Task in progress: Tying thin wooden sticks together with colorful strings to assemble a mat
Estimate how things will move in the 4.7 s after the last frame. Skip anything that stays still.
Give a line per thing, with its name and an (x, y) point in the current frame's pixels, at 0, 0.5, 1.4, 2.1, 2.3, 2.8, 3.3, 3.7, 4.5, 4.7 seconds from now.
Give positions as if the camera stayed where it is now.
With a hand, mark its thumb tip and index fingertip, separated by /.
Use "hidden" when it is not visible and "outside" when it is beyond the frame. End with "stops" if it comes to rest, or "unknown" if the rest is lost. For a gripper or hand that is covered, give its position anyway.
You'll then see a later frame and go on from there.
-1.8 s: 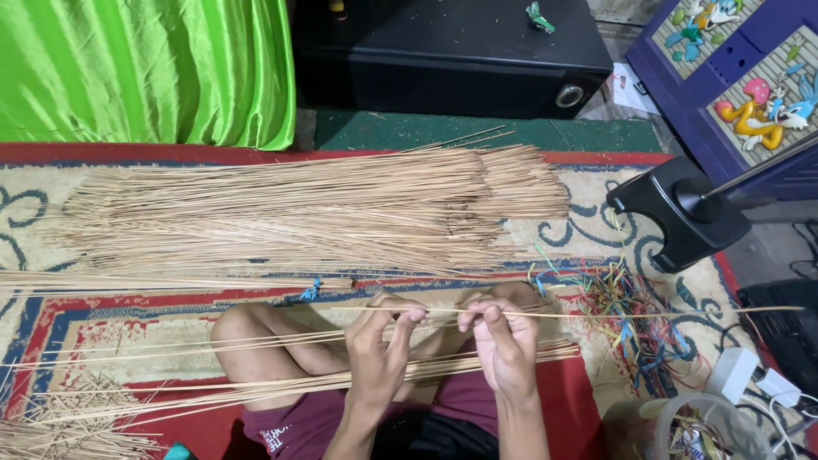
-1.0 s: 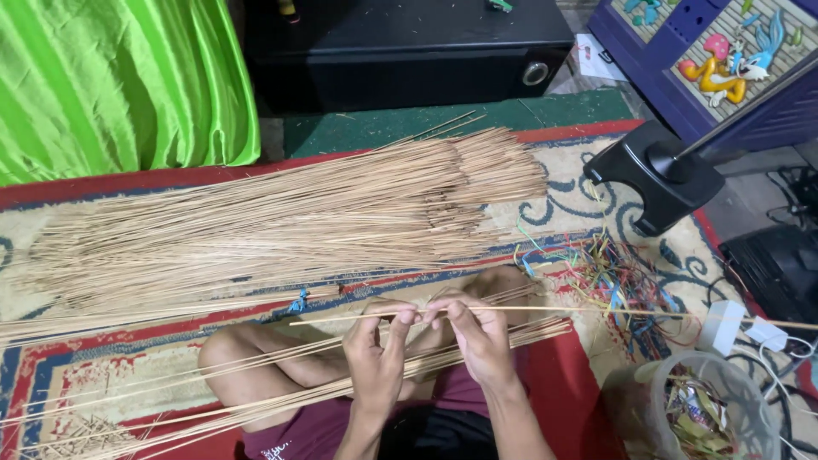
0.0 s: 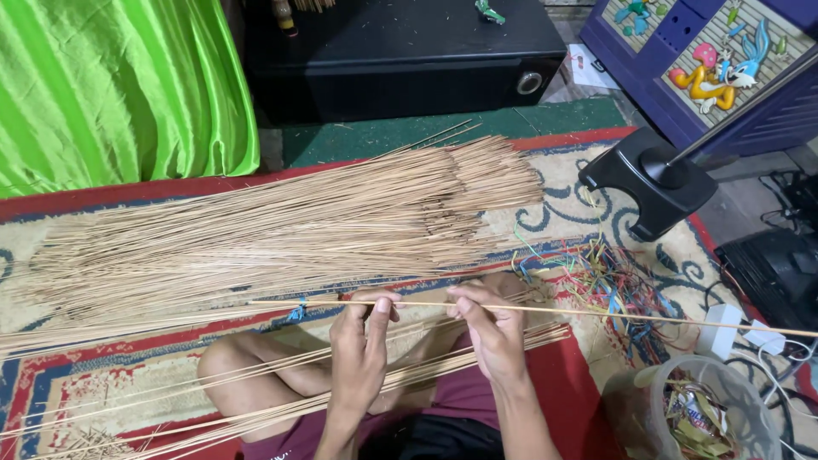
thin wooden stick: (537, 309) (510, 296) (466, 309) (427, 306) (421, 307) (406, 306) (395, 312) (384, 317) (369, 323) (367, 322)
left hand: (382, 302)/(397, 301) (360, 302)/(378, 299) (372, 312)/(383, 310) (388, 304)/(397, 308) (378, 306)/(389, 306) (374, 308)/(383, 310) (367, 313)/(375, 319) (370, 317)/(374, 320) (358, 318)/(366, 322) (368, 317)/(377, 320)
right hand: (459, 307)/(453, 290) (484, 291)/(485, 266) (470, 308)/(462, 294) (470, 305)/(465, 288) (468, 306)/(462, 291) (461, 300)/(454, 290) (459, 304)/(455, 289) (452, 307)/(446, 291) (453, 304)/(450, 287) (449, 302)/(444, 290)

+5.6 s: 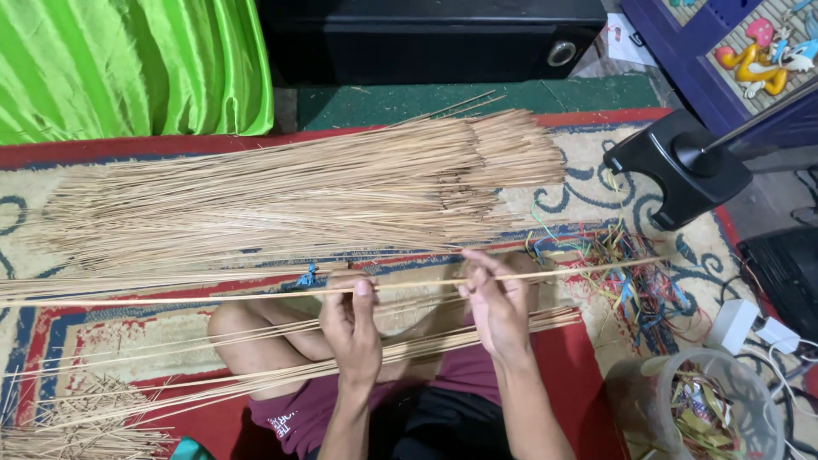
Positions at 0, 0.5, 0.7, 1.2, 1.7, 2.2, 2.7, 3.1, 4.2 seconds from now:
thin wooden stick: (330, 291) (315, 310) (310, 305) (293, 297) (301, 300) (300, 304) (286, 294) (291, 294) (301, 274)
left hand: (359, 284)/(371, 288) (386, 293)/(396, 295) (381, 290)/(390, 295) (370, 286)/(382, 286) (371, 287)/(378, 287) (383, 288)/(393, 291) (362, 284)/(369, 280) (345, 285)/(360, 275) (403, 267)/(406, 262)
right hand: (476, 279)/(467, 252) (448, 281)/(442, 263) (455, 282)/(451, 267) (468, 274)/(458, 276) (469, 272)/(460, 272) (435, 282)/(430, 286) (449, 275)/(443, 268) (479, 266)/(467, 264) (448, 271)/(448, 267)

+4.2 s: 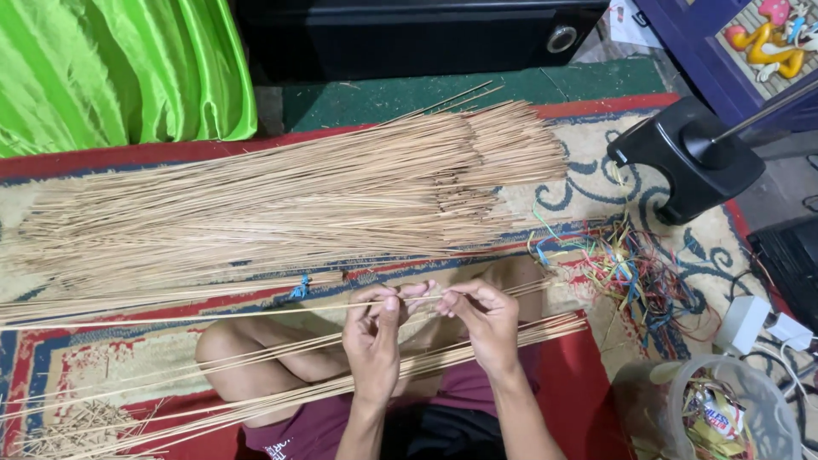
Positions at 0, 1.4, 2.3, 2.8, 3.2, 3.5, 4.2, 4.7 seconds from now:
thin wooden stick: (284, 310) (290, 321) (283, 331) (282, 332) (280, 340) hidden hidden hidden
small bunch of thin wooden sticks: (261, 354) (261, 354) (282, 340) (281, 340) (279, 344) (270, 349) stops
left hand: (394, 302)/(398, 294) (385, 337)/(368, 304) (369, 322)/(367, 325) (365, 321)/(370, 321) (370, 329)/(360, 334) (362, 301)/(347, 320) (321, 254)/(322, 255) (294, 234)/(309, 239)
right hand: (445, 296)/(444, 291) (488, 293)/(497, 295) (478, 302)/(475, 296) (481, 298)/(475, 291) (477, 307)/(472, 293) (459, 270)/(454, 265) (435, 231)/(432, 233) (538, 216)/(544, 215)

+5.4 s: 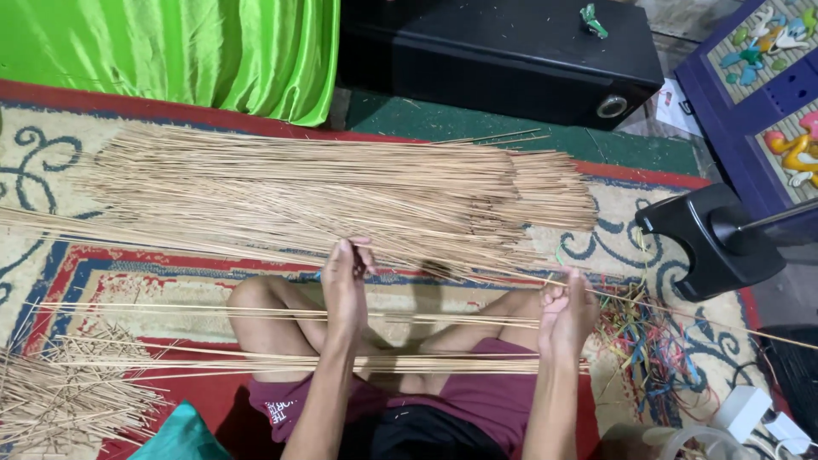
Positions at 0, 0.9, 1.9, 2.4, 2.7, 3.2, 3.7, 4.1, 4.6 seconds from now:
thin wooden stick: (473, 267) (593, 303) (616, 314) (602, 309) (601, 304) (607, 315) (618, 310) (623, 324) (620, 323)
left hand: (341, 243)/(369, 239) (429, 302)/(433, 296) (410, 307)/(413, 301) (416, 308)/(419, 303) (418, 309)/(421, 304) (401, 293)/(400, 301) (406, 293)/(407, 294) (396, 296)/(404, 307) (410, 294)/(403, 306)
right hand: (575, 272)/(563, 267) (483, 296)/(481, 305) (494, 306)/(486, 308) (490, 310)/(483, 313) (482, 312)/(473, 314) (461, 312)/(454, 310) (475, 304)/(460, 297) (477, 310)/(463, 304) (478, 311)/(463, 308)

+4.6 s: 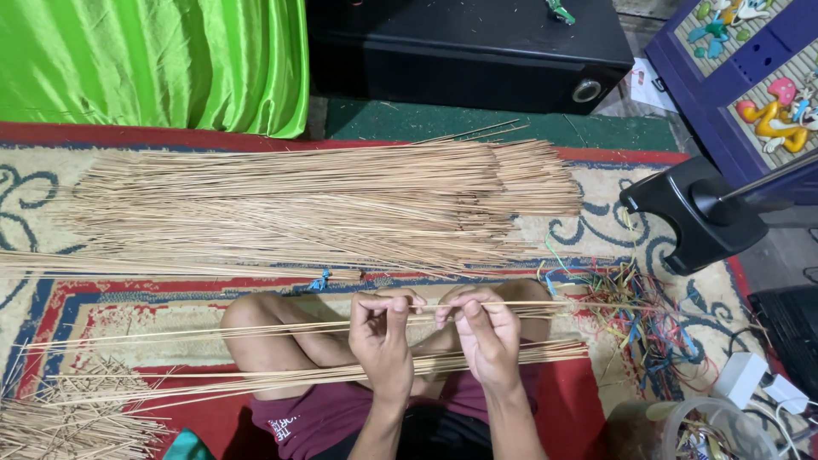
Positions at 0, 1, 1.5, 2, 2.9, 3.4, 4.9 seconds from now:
thin wooden stick: (607, 305) (612, 307) (611, 301) (596, 305) (609, 292) (601, 286) (598, 303)
left hand: (399, 297)/(394, 310) (433, 302)/(424, 295) (442, 303)/(432, 278) (417, 298)/(423, 302) (406, 295)/(414, 297) (412, 301)/(424, 302) (410, 304)/(416, 304)
right hand: (468, 307)/(454, 306) (488, 296)/(469, 296) (489, 295)/(469, 298) (468, 304)/(450, 302) (481, 297)/(462, 298) (497, 299)/(480, 302) (484, 300)/(465, 303)

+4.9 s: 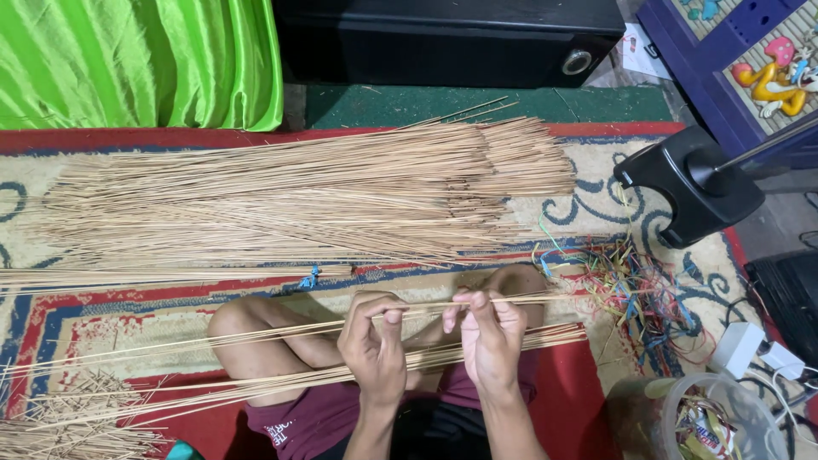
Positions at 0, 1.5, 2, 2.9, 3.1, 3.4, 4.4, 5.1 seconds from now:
thin wooden stick: (594, 295) (603, 314) (599, 291) (586, 294) (573, 292) (574, 293) (552, 296) (516, 300)
left hand: (396, 308)/(403, 307) (400, 309)/(406, 308) (423, 318)/(423, 313) (408, 309)/(409, 288) (410, 307)/(413, 307) (411, 310)/(413, 317) (396, 311)/(406, 308) (409, 302)/(412, 302)
right hand: (476, 296)/(456, 299) (458, 303)/(459, 278) (454, 301)/(448, 290) (463, 295)/(458, 283) (458, 298)/(453, 290) (460, 299)/(455, 290) (458, 299)/(451, 289) (453, 300)/(445, 286)

